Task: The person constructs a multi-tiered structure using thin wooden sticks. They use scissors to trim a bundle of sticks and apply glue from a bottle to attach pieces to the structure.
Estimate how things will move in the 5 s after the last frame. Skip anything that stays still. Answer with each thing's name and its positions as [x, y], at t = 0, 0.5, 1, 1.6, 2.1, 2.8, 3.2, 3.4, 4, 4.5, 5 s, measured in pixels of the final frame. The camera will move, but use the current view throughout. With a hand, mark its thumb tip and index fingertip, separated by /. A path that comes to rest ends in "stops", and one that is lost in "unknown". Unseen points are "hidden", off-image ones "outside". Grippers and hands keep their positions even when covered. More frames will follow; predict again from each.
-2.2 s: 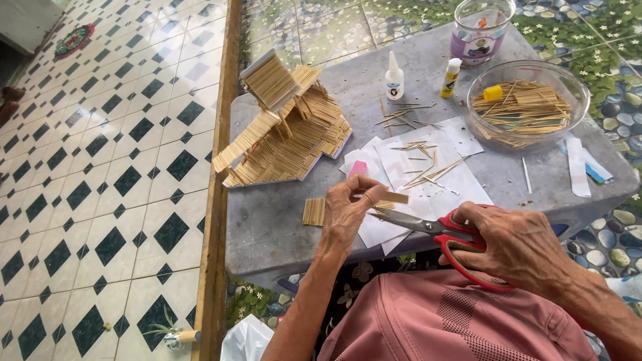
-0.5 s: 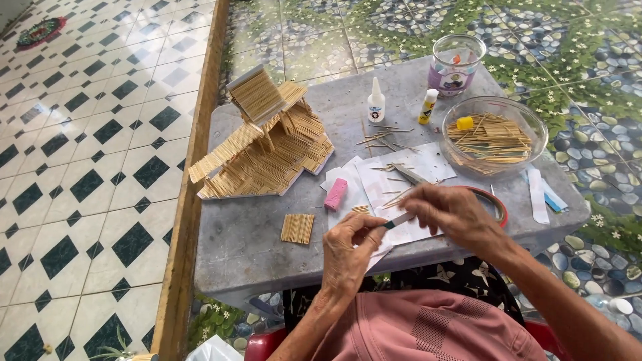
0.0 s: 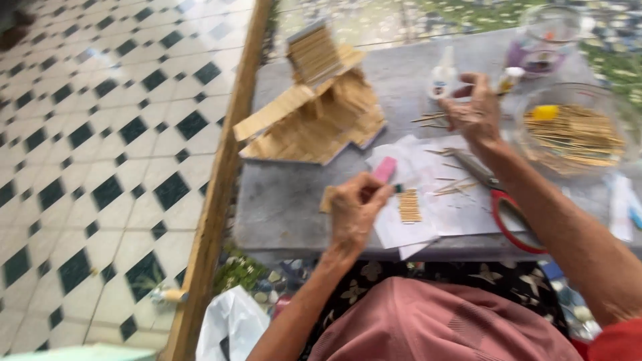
narrow stick strip with white and green backing: [403, 188] [423, 186] [430, 170] [430, 170] [430, 170] [430, 170] [438, 171] [443, 172] [422, 185] [403, 196] [401, 194]
white glue bottle: [443, 82] [445, 83] [442, 85] [432, 154] [482, 157] [507, 179] [508, 181] [508, 186] [478, 179] [458, 191] [453, 192]
small white conical glue cap: [447, 57] [451, 58] [450, 57] [426, 119] hidden hidden [405, 114] stops
left hand: [392, 188]/[388, 190] [410, 181]/[403, 187] [417, 155]/[415, 147] [437, 117]/[435, 112] [422, 95]/[418, 97] [415, 105]/[418, 99] [420, 169]/[426, 168] [427, 163]/[425, 161] [418, 200]/[419, 185] [401, 206]/[399, 193] [398, 205]/[398, 192]
right hand: [439, 98]/[463, 79] [430, 96]/[453, 83] [431, 101]/[447, 92] [423, 179]/[430, 156] [474, 179]/[478, 164] [501, 196]/[500, 184] [500, 201]/[527, 211] [501, 205]/[502, 186] [475, 200]/[478, 167] [456, 208]/[456, 181] [454, 208]/[453, 180]

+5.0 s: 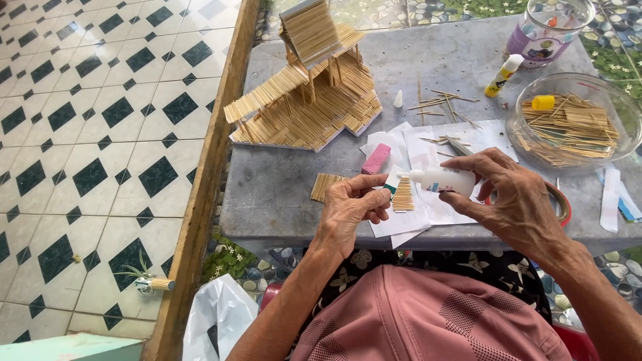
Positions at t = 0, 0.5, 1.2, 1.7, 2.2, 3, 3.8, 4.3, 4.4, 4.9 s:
narrow stick strip with white and green backing: [393, 182] [394, 182] [392, 184] [391, 185] [390, 185] [389, 191] [383, 183] stops
white glue bottle: [445, 180] [444, 182] [441, 186] [438, 183] [442, 184] [438, 188] [438, 200] [435, 204] stops
left hand: [389, 193]/[389, 180] [390, 196]/[390, 184] [387, 196]/[389, 185] [386, 197]/[387, 186] [387, 196]/[388, 185] [386, 192]/[383, 194] [380, 188]/[377, 197] [378, 189]/[368, 200] stops
right hand: [446, 198]/[447, 169] [445, 198]/[446, 165] [444, 201]/[443, 169] [440, 200]/[439, 166] [442, 199]/[445, 167] [439, 203]/[440, 170] [439, 216]/[438, 187] [438, 219]/[434, 186] stops

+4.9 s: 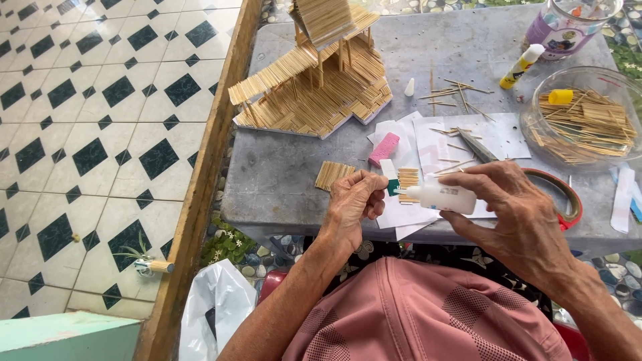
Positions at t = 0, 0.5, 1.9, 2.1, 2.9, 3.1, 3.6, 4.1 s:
narrow stick strip with white and green backing: [390, 176] [389, 171] [238, 131] [238, 124] [225, 112] [226, 111] [228, 113] [238, 121]
white glue bottle: [446, 198] [447, 184] [421, 45] stops
left hand: [387, 182]/[376, 191] [387, 176]/[376, 187] [239, 138]/[238, 143] [236, 128]/[236, 134] [225, 119]/[226, 123] [227, 118]/[228, 122] [229, 119]/[230, 123] [236, 125]/[239, 129]
right hand: [448, 213]/[444, 178] [447, 201]/[450, 171] [348, 170]/[343, 160] [353, 199]/[346, 186] [362, 176]/[352, 168] [349, 161]/[334, 156] [342, 148]/[329, 141] [347, 153]/[335, 143]

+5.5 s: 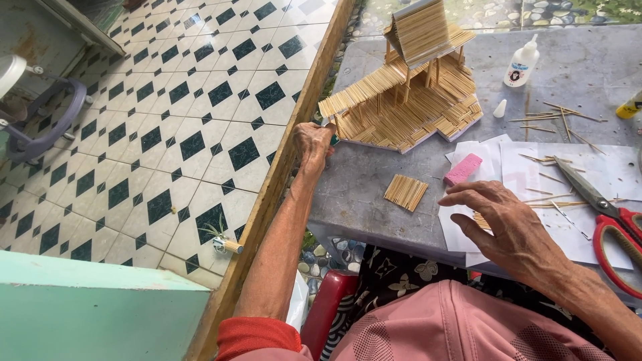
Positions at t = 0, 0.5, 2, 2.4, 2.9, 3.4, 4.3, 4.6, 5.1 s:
left hand: [334, 124]/[330, 134] [330, 149]/[309, 124] [335, 149]/[319, 128] [342, 145]/[322, 124] [349, 139]/[326, 122] [349, 140]/[328, 119] stops
right hand: [457, 219]/[443, 203] [473, 226]/[459, 210] [480, 231]/[469, 217] [482, 231]/[471, 217] [480, 230]/[469, 218] stops

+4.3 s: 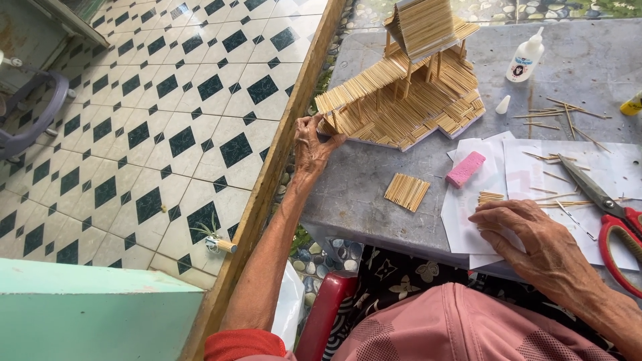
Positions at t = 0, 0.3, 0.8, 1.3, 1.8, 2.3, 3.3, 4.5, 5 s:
left hand: [345, 135]/[324, 113] [346, 135]/[325, 113] [347, 135]/[326, 112] [351, 139]/[315, 105] [308, 129]/[299, 122] [295, 136]/[294, 129] [297, 130]/[313, 147] [300, 131]/[300, 130] [298, 135]/[301, 132]
right hand: [485, 234]/[472, 220] [484, 233]/[471, 220] [485, 234]/[471, 221] [485, 235]/[472, 219] [499, 282]/[487, 275] [484, 309]/[508, 329] [482, 305]/[511, 327] [507, 318]/[518, 332] outside

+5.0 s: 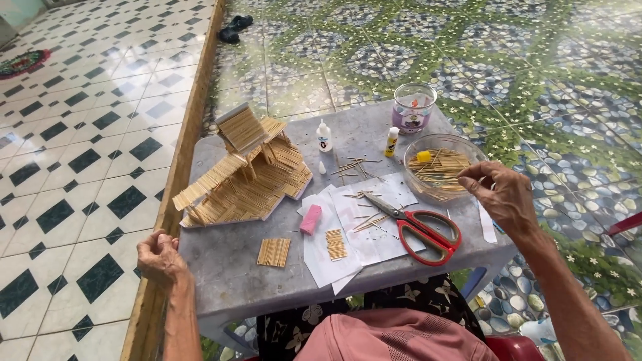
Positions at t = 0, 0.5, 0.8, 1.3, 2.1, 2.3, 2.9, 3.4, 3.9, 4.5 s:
right hand: [463, 182]/[462, 180] [431, 157]/[432, 156] [426, 194]/[424, 191] [446, 209]/[445, 206] stops

